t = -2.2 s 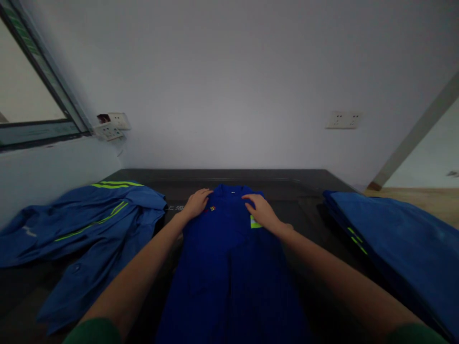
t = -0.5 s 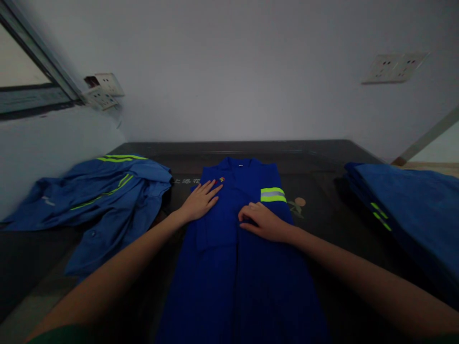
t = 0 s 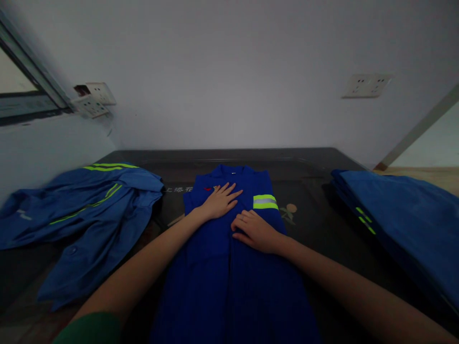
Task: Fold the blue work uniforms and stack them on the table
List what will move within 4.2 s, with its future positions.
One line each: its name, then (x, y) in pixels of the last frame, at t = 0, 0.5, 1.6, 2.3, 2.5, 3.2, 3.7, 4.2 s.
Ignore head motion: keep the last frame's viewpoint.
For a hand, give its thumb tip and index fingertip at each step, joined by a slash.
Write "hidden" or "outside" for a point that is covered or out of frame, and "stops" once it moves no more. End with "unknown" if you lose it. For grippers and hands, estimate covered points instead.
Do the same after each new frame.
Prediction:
royal blue work jacket: (232, 250) (235, 249) (233, 248) (233, 254) (233, 254) (233, 264) stops
left hand: (236, 202)/(242, 191) (258, 194)/(263, 185) (205, 177)/(205, 178) (218, 199)/(220, 190) (218, 200)/(220, 189) (231, 245)/(234, 223) (226, 245)/(233, 228) (229, 242)/(233, 226)
right hand: (232, 235)/(233, 233) (245, 206)/(244, 208) (268, 181)/(266, 177) (255, 184)/(258, 177) (254, 184)/(254, 177) (233, 232)/(234, 232) (235, 229)/(235, 232) (236, 228)/(235, 232)

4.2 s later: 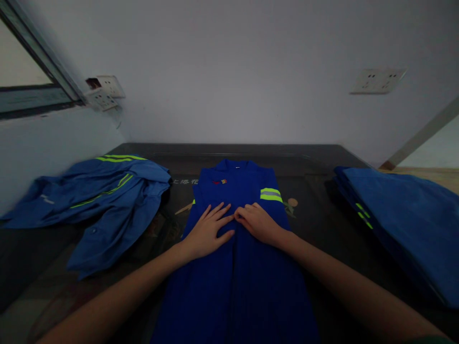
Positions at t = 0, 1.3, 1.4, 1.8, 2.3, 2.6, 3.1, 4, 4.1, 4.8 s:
royal blue work jacket: (234, 250) (232, 253) (233, 256) (233, 282) stops
left hand: (232, 230)/(236, 216) (223, 224)/(224, 207) (224, 227)/(224, 207) (225, 240)/(228, 219) (229, 254)/(232, 231) (238, 273)/(242, 248) (237, 273)/(242, 247) (237, 275)/(244, 248) stops
right hand: (238, 218)/(238, 221) (233, 221)/(236, 218) (233, 220)/(236, 217) (233, 221)/(236, 217) (232, 219)/(236, 214) (237, 212)/(237, 201) (239, 207)/(243, 191) (238, 182)/(237, 173) (235, 186)/(235, 177) (222, 188)/(222, 177)

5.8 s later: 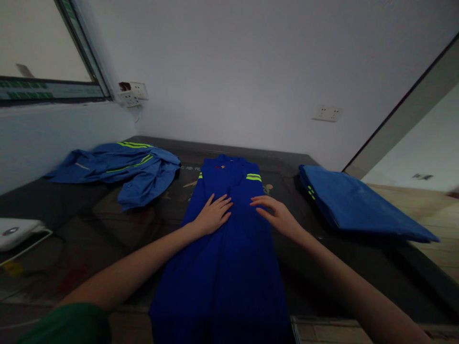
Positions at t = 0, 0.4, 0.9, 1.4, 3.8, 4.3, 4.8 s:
royal blue work jacket: (225, 247) (225, 247) (225, 247) (233, 262) (240, 242) (239, 233) (240, 237)
left hand: (230, 214)/(234, 205) (204, 249)/(210, 243) outside/(180, 336) unknown
right hand: (256, 208)/(248, 205) (302, 310)/(296, 316) (264, 341)/(260, 325) outside/(293, 334) (267, 191)/(265, 187) (262, 189)/(263, 185) (262, 182)/(262, 183)

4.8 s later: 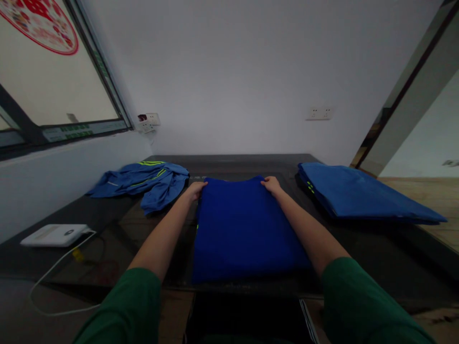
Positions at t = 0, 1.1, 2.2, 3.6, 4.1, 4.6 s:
royal blue work jacket: (242, 229) (244, 227) (244, 227) (244, 227) (245, 229) (269, 204)
right hand: (261, 181)/(262, 182) (255, 188)/(257, 182) (252, 246)/(246, 224) (291, 241)/(287, 227) (281, 217)/(277, 213) (295, 199)/(285, 187)

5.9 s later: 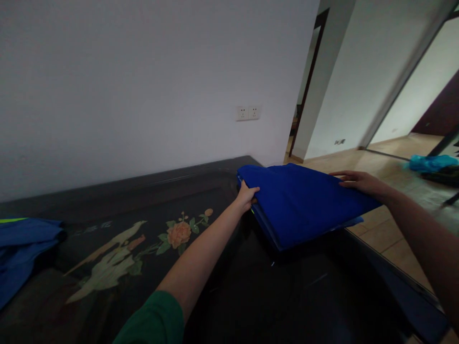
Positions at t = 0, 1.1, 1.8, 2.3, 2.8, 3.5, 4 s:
lighter blue work shirt with NJPC lettering: (22, 250) hidden (97, 251) (183, 265) (188, 257) (196, 265) (201, 270)
right hand: (337, 182)/(329, 177) outside (174, 336)/(167, 328) (210, 339)/(207, 322) outside unknown

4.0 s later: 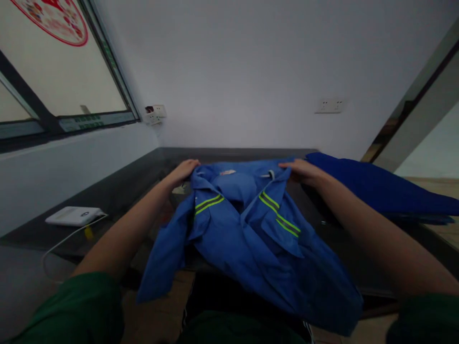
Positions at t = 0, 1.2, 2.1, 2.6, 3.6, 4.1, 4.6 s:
lighter blue work shirt with NJPC lettering: (247, 229) (247, 240) (259, 154) (237, 236) (236, 246) (245, 249) (240, 252)
left hand: (198, 161)/(199, 165) (206, 198)/(213, 189) (165, 55)/(161, 62) (191, 150)/(191, 151) (191, 201)/(191, 200) (203, 164)/(206, 171) (191, 172)/(185, 173)

